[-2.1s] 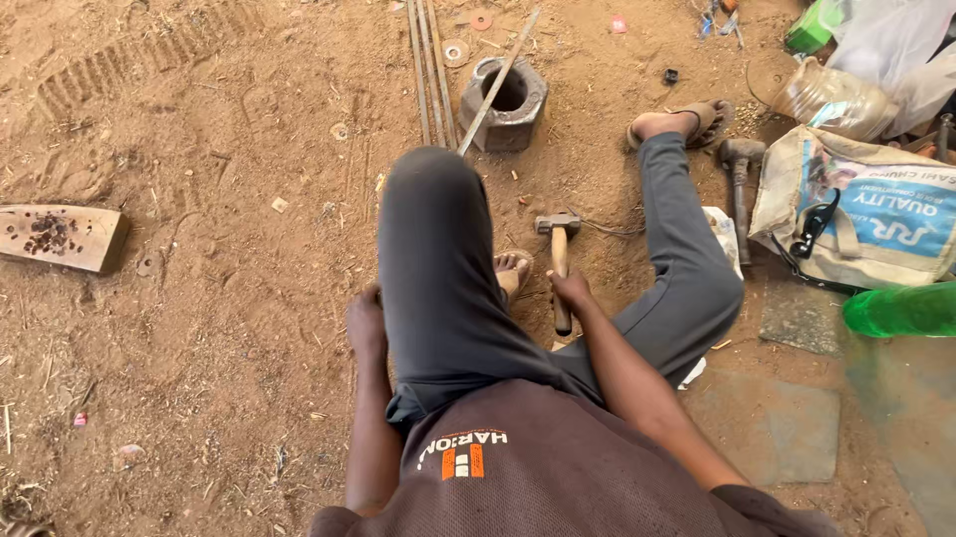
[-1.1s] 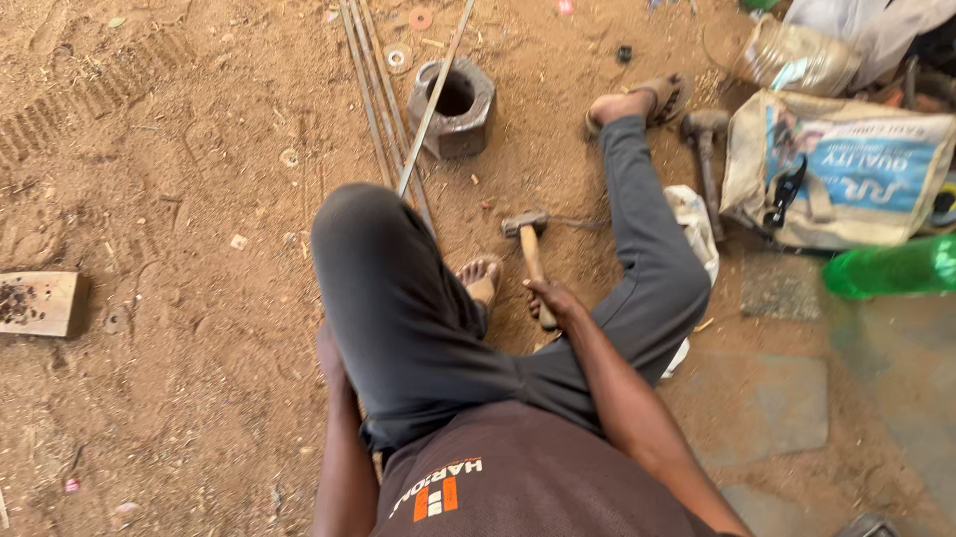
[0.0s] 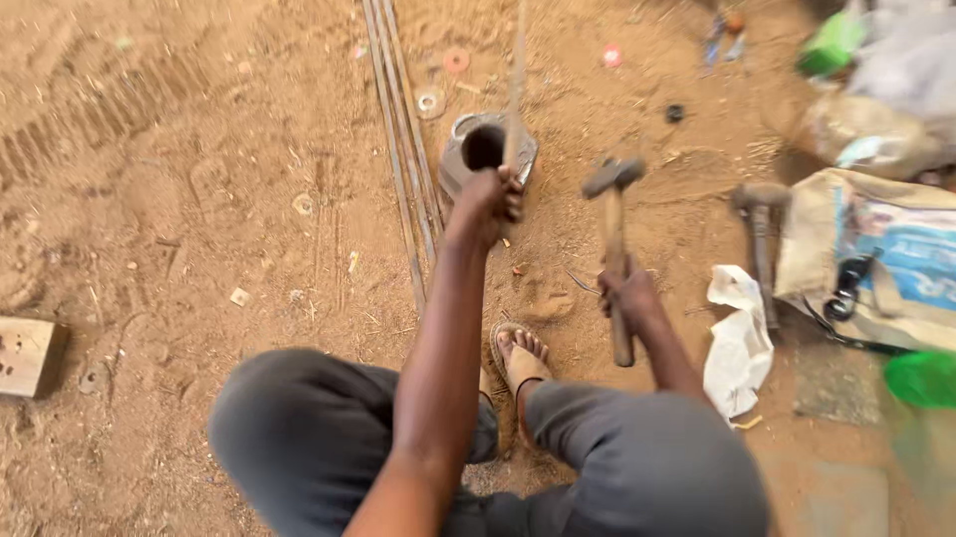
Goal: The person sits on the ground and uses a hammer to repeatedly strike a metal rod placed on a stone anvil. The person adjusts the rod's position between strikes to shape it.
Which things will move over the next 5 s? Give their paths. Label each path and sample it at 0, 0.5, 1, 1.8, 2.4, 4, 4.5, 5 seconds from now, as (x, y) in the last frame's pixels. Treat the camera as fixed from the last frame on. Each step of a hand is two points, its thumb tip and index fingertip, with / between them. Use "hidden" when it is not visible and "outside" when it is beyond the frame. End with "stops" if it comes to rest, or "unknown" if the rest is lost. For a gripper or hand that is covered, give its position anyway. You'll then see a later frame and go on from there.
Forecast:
wooden-handled hammer: (615, 251) (578, 279) (589, 277) (592, 276) (596, 281) (547, 191) (545, 207) (542, 212)
long flat metal bar: (517, 90) (532, 79) (542, 104) (531, 138) (486, 189) (493, 173) (511, 126) (512, 124)
left hand: (503, 172)/(514, 178) (526, 93)/(547, 98) (523, 86)/(539, 89) (513, 116)/(535, 126) (483, 248)/(485, 260) (495, 216)/(504, 221) (495, 109)/(511, 106) unknown
right hand: (603, 277)/(606, 266) (567, 298)/(582, 287) (583, 300)/(596, 288) (586, 301)/(602, 288) (586, 293)/(597, 283) (542, 195)/(542, 205) (540, 216)/(545, 227) (539, 221)/(547, 231)

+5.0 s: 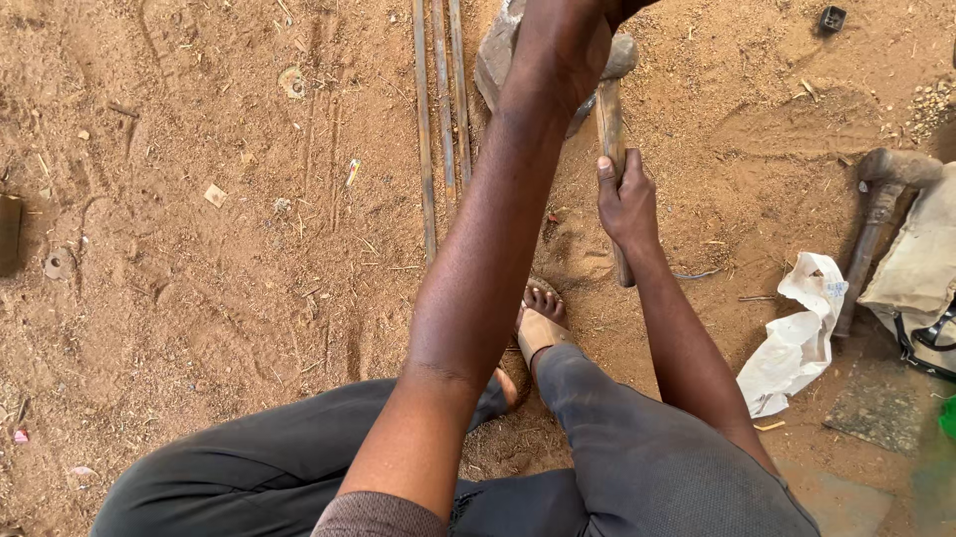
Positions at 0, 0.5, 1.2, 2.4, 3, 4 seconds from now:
wooden-handled hammer: (612, 146) (611, 149) (663, 93) (622, 68) (629, 36) (628, 64)
long flat metal bar: (627, 24) (631, 19) (546, 77) (531, 111) (469, 173) (419, 196)
right hand: (605, 159)/(610, 172) (603, 160)/(607, 173) (652, 131)/(645, 124) (622, 43)/(619, 58) (630, 20)/(616, 42) (623, 52)/(619, 63)

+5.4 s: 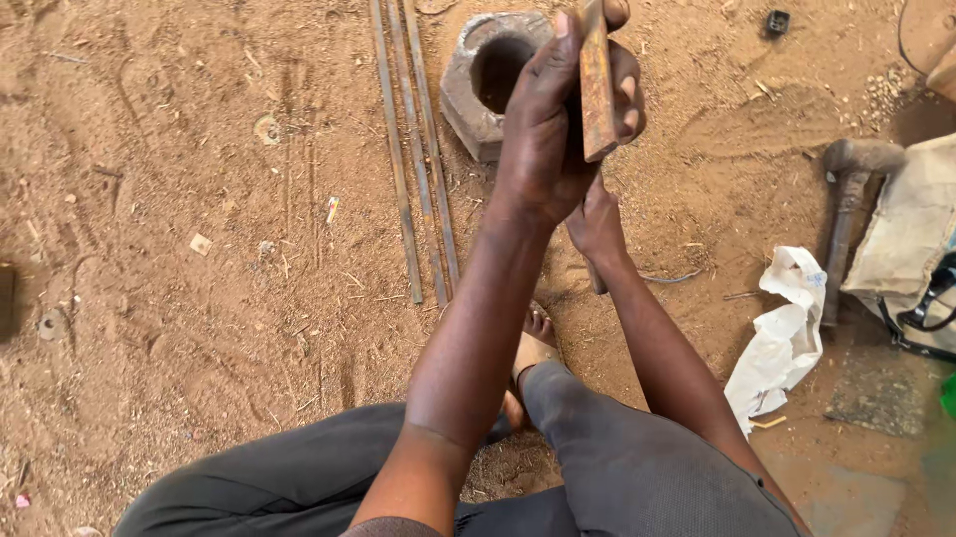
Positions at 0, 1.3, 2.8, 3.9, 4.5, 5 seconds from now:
wooden-handled hammer: (590, 246) (589, 254) (602, 126) (589, 171) (604, 243) (605, 214)
long flat metal bar: (596, 67) (611, 81) (516, 97) (522, 9) (521, 13) (502, 19)
left hand: (567, 27)/(628, 28) (579, 46)/(625, 69) (492, 190)/(503, 199) (502, 174)/(515, 182) (509, 215)/(511, 221) (519, 200)/(536, 202)
right hand: (561, 187)/(586, 157) (554, 200)/(573, 185) (596, 146)/(591, 156) (582, 181)/(579, 197) (596, 260)/(603, 267) (595, 227)/(613, 236)

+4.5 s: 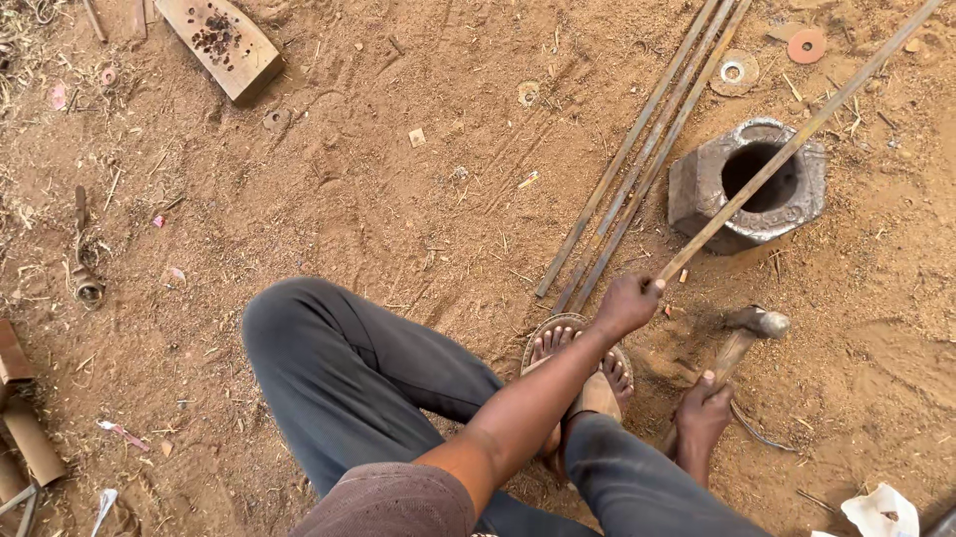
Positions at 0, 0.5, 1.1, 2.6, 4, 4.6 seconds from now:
wooden-handled hammer: (726, 365) (740, 347) (742, 325) (746, 322) (805, 205) (817, 205)
long flat metal bar: (799, 139) (795, 132) (801, 119) (823, 189) (589, 234) (560, 211)
left hand: (663, 286)/(659, 291) (696, 275)/(706, 287) (768, 164)/(792, 190) (830, 147)/(839, 195) (439, 322)/(429, 333) (376, 292)/(347, 307)
right hand: (710, 374)/(709, 385) (731, 345)/(740, 366) (742, 329)/(758, 355) (734, 336)/(754, 356) (793, 199)/(798, 195) (792, 189)/(810, 185)

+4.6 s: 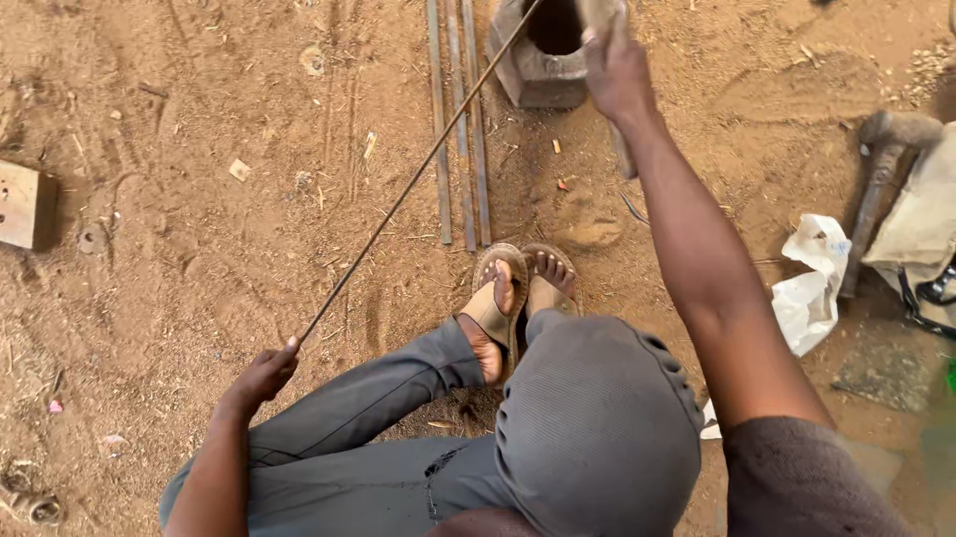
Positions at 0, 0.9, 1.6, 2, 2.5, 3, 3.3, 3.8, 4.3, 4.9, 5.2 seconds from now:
wooden-handled hammer: (606, 45) (645, 184) (673, 254) (673, 254) (673, 254) (678, 215) (692, 201) (677, 206) (699, 156) (605, 98) (611, 96)
long flat metal bar: (423, 164) (440, 157) (472, 133) (506, 108) (592, 63) (658, 61) (669, 60) (534, 75) (464, 166) (432, 168) (418, 180)
left hand: (299, 344)/(280, 375) (275, 352)/(256, 378) (296, 334)/(269, 322) (461, 271)/(468, 271) (575, 93)/(604, 121) outside/(667, 40) outside/(672, 33) (505, 204)/(509, 202) (323, 328)/(323, 348) (272, 331)/(272, 349) (272, 335)/(269, 358)
right hand: (598, 30)/(613, 17) (644, 182)/(653, 177) (405, 3)/(416, 38) (519, 51)/(499, 96) (649, 82)/(664, 55) (654, 225)/(675, 222) (676, 206)/(664, 203) (654, 221)/(656, 217) (665, 134)/(672, 122) (606, 74)/(619, 58) (607, 63)/(624, 48)

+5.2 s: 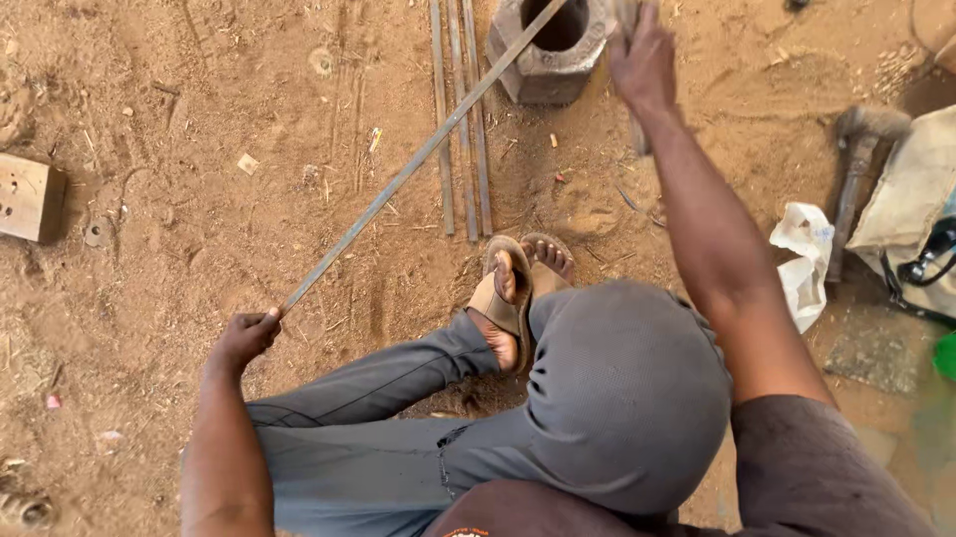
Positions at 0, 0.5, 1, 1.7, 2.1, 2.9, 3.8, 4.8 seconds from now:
wooden-handled hammer: (630, 30) (621, 22) (636, 69) (636, 75) (639, 111) (629, 125) (624, 43) (609, 16)
long flat metal bar: (423, 154) (422, 135) (545, 57) outside (637, 13) (636, 22) (543, 71) (468, 111)
left hand: (282, 308)/(278, 332) (291, 300)/(291, 319) (526, 124)/(539, 135) outside outside outside (521, 178)/(528, 196) (390, 230)/(383, 251)
right hand: (613, 24)/(628, 9) (608, 38)/(620, 28) (618, 108)/(635, 105) (618, 120)/(635, 108) (615, 127)/(638, 108) (615, 132)/(635, 116) (614, 90)/(621, 91) (605, 35)/(615, 24)

